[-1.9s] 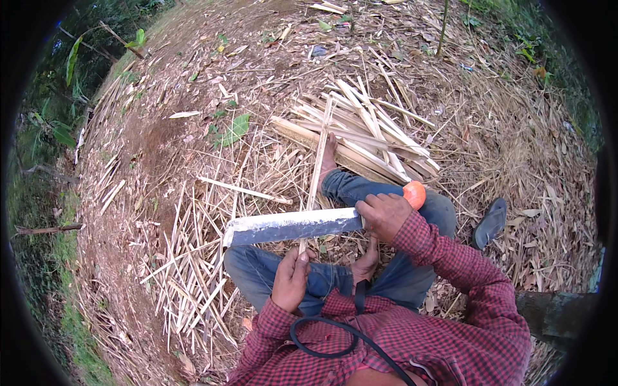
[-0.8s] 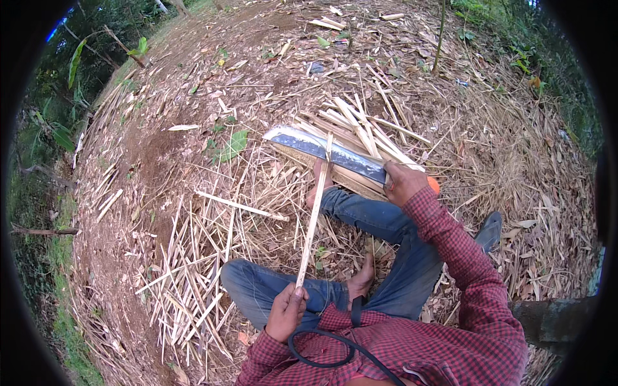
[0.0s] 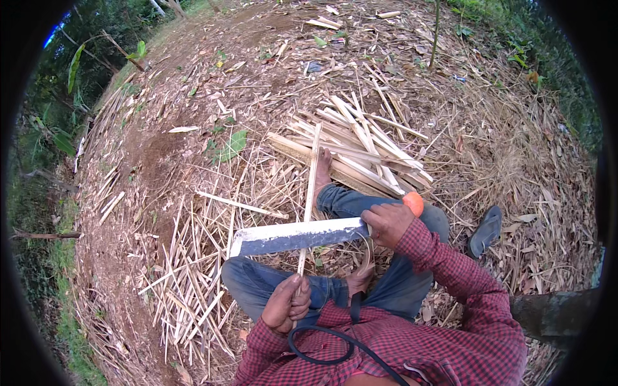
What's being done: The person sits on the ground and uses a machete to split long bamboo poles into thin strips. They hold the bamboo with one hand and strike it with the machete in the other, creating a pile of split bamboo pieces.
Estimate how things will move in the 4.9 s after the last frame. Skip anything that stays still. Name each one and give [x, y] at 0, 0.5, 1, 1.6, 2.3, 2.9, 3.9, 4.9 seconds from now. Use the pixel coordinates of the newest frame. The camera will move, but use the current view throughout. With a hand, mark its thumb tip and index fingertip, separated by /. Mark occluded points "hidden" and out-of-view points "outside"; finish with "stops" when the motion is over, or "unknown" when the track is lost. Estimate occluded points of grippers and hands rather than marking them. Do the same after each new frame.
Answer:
machete with orange handle: [326, 232] [344, 149] [321, 234] [339, 160] [346, 143] [357, 142] [406, 165] [406, 167]
thin bamboo strip: [309, 207] [305, 218] [302, 205] [308, 221] [297, 217] [306, 236] hidden hidden
left hand: [297, 274]/[304, 288] [292, 291]/[298, 306] [290, 268]/[299, 286] [292, 290]/[300, 307] [284, 285]/[295, 301] [287, 296]/[296, 311] [228, 197]/[225, 199] [278, 210]/[273, 205]
right hand: [376, 229]/[370, 218] [389, 165]/[389, 154] [373, 230]/[369, 219] [382, 186]/[379, 170] [389, 179]/[390, 163] [404, 164]/[404, 148] [428, 207]/[437, 197] [426, 204]/[436, 194]

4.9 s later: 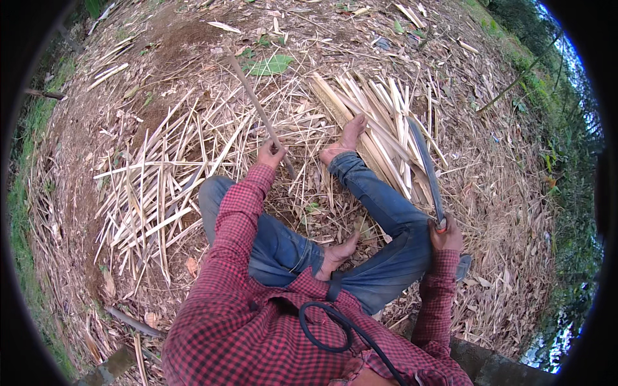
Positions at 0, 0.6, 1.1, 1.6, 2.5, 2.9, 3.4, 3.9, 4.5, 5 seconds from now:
machete with orange handle: [433, 181] [364, 157] [365, 143] [456, 119] [378, 136] [400, 131] [388, 139] [323, 176] [406, 113] [401, 116]
pale flat bamboo strip: [263, 116] [369, 113] [383, 117] [382, 155] [366, 140] [365, 157] [330, 136] [350, 131] [356, 162] [344, 165]
left hand: [289, 149]/[287, 142] [341, 159]/[342, 149] [348, 174]/[354, 164] [314, 225]/[321, 202] [321, 204]/[326, 185] [304, 231]/[310, 210] [305, 206]/[313, 188] [317, 209]/[321, 196] [307, 246]/[311, 218] [295, 243]/[307, 222]
right hand: [432, 222]/[443, 219] [392, 198]/[403, 184] [402, 182]/[407, 166] [461, 163]/[467, 154] [415, 173]/[418, 160] [431, 165]/[437, 152] [422, 182]/[430, 165] [379, 192]/[378, 177] [433, 153]/[436, 139] [427, 159]/[432, 146]

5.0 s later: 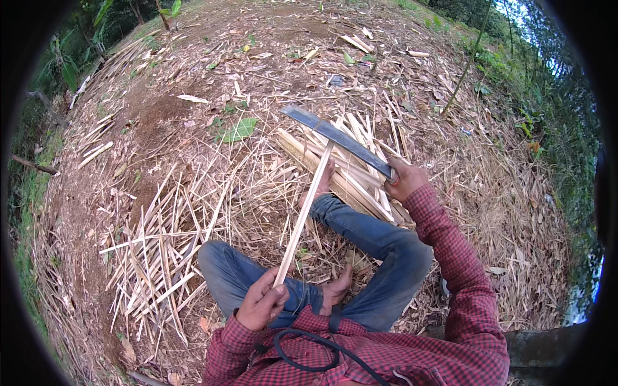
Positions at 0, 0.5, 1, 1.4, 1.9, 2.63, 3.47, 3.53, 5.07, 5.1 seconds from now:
machete with orange handle: [355, 148] [335, 170] [353, 151] [359, 145] [364, 172] [362, 198] [375, 151] [375, 144] [316, 203] [325, 178]
pale flat bamboo strip: [305, 209] [306, 211] [315, 216] [309, 211] [243, 185] [270, 199] [308, 220] [301, 202] [293, 225] [292, 227]
left hand: [281, 285]/[289, 265] [285, 287]/[298, 267] [287, 286]/[300, 267] [283, 291]/[294, 272] [297, 225]/[301, 218] [193, 156]/[190, 150] [255, 239]/[248, 242] [257, 243]/[252, 251] [278, 270]/[282, 286] [277, 273]/[281, 290]
right hand: [389, 179]/[392, 165] [381, 195]/[381, 182] [387, 175]/[388, 164] [393, 176]/[395, 160] [349, 211]/[354, 208] [351, 239]/[360, 237] [378, 201]/[387, 193] [383, 190]/[393, 178] [361, 199]/[362, 189] [367, 188]/[368, 180]

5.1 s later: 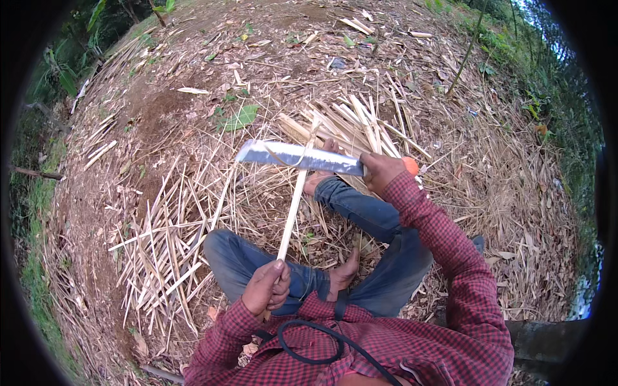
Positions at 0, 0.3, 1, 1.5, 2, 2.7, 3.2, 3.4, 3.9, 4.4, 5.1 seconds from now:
machete with orange handle: [326, 161] [330, 149] [357, 126] [343, 153] [326, 185] [390, 111] [350, 155] [355, 147] [382, 123] [326, 192] [340, 151]
pale flat bamboo strip: [293, 212] [293, 197] [308, 204] [317, 197] [320, 184] [318, 198] [312, 201] [314, 199] [301, 195] [303, 211] [310, 204]
left hand: [279, 261]/[283, 277] [278, 258]/[282, 275] [287, 272]/[290, 290] [297, 263]/[299, 280] [299, 261]/[300, 276] [289, 277]/[293, 291] [288, 270]/[290, 281] [290, 272]/[292, 282] [274, 265]/[282, 272] [287, 270]/[290, 279] [291, 263]/[295, 274]
right hand: [370, 170]/[370, 161] [371, 178]/[374, 163] [387, 165]/[388, 152] [387, 172]/[387, 157] [381, 180]/[379, 169] [412, 153]/[413, 143] [389, 183]/[388, 169] [393, 177]/[392, 162] [406, 170]/[411, 158] [369, 208]/[368, 193] [383, 175]/[382, 162]

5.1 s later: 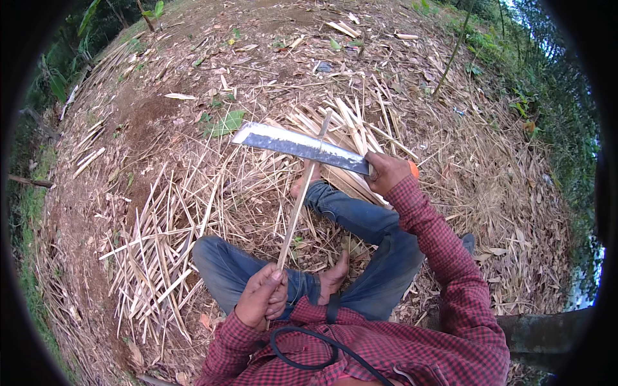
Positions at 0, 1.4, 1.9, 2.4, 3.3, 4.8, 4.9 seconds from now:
machete with orange handle: [326, 153] [326, 181] [421, 159] [437, 211] [441, 211] [421, 228] [422, 227]
pale flat bamboo strip: [297, 207] [293, 213] [142, 264] hidden hidden hidden hidden
long tan bamboo slat: hidden hidden hidden [378, 143] [222, 103] [382, 128] [411, 112]
left hand: [280, 267]/[284, 278] [261, 280]/[259, 283] [145, 282]/[136, 273] [364, 171]/[372, 160] [199, 52]/[189, 41] [362, 163]/[365, 159] [366, 189]/[372, 185]
right hand: [370, 176]/[369, 164] [375, 187]/[375, 176] [416, 205]/[420, 201] [422, 236]/[423, 230] [427, 235]/[427, 230] [399, 256]/[402, 251] [398, 257]/[400, 251]

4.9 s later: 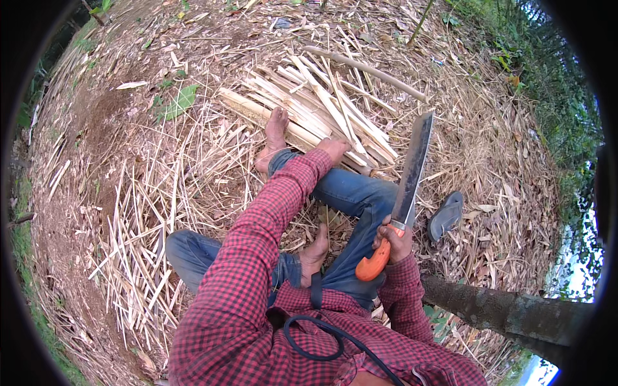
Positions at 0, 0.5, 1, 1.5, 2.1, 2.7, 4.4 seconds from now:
machete with orange handle: [407, 195] [407, 196] [386, 184] [237, 86] [172, 103] [172, 102] [181, 132]
wide brown bamboo slat: hidden [317, 118] [189, 32] [184, 147] [197, 151] [196, 151] [181, 167]
left hand: [340, 151]/[346, 145] [347, 154]/[352, 152] [189, 19]/[187, 5] [179, 125]/[176, 113] [195, 132]/[191, 117] [195, 133]/[192, 120] [154, 61]/[151, 62]
right hand: [382, 229]/[384, 223] [382, 229]/[384, 222] [371, 231]/[373, 221] [259, 185]/[267, 149] [204, 166]/[219, 148] [203, 156]/[219, 143] [219, 171]/[232, 168]

